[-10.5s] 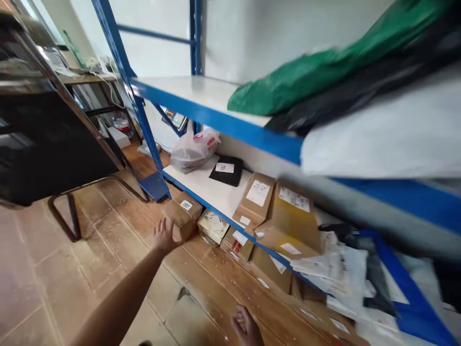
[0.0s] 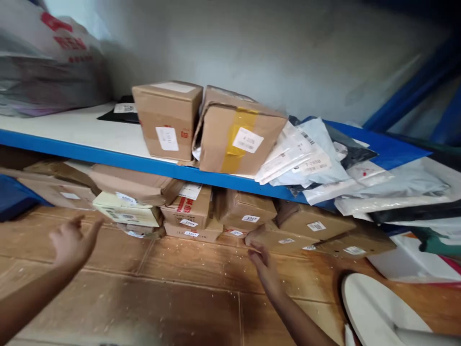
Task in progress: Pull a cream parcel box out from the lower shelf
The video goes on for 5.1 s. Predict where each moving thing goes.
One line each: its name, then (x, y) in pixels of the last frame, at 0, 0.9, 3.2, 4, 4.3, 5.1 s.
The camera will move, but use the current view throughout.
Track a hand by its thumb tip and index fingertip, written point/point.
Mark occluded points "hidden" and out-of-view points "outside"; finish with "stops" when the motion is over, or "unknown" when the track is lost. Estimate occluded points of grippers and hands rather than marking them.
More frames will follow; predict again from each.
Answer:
cream printed parcel box: (128, 209) (128, 209) (128, 209) (128, 209) (142, 197) (139, 197)
flat brown cardboard box with number label: (134, 185) (134, 185) (168, 202) (194, 199) (187, 200) (187, 200)
left hand: (109, 214)/(95, 218) (114, 197)/(115, 195) (141, 204)/(141, 192) (159, 190)/(161, 181) (117, 198)/(115, 197) (106, 200)/(116, 198)

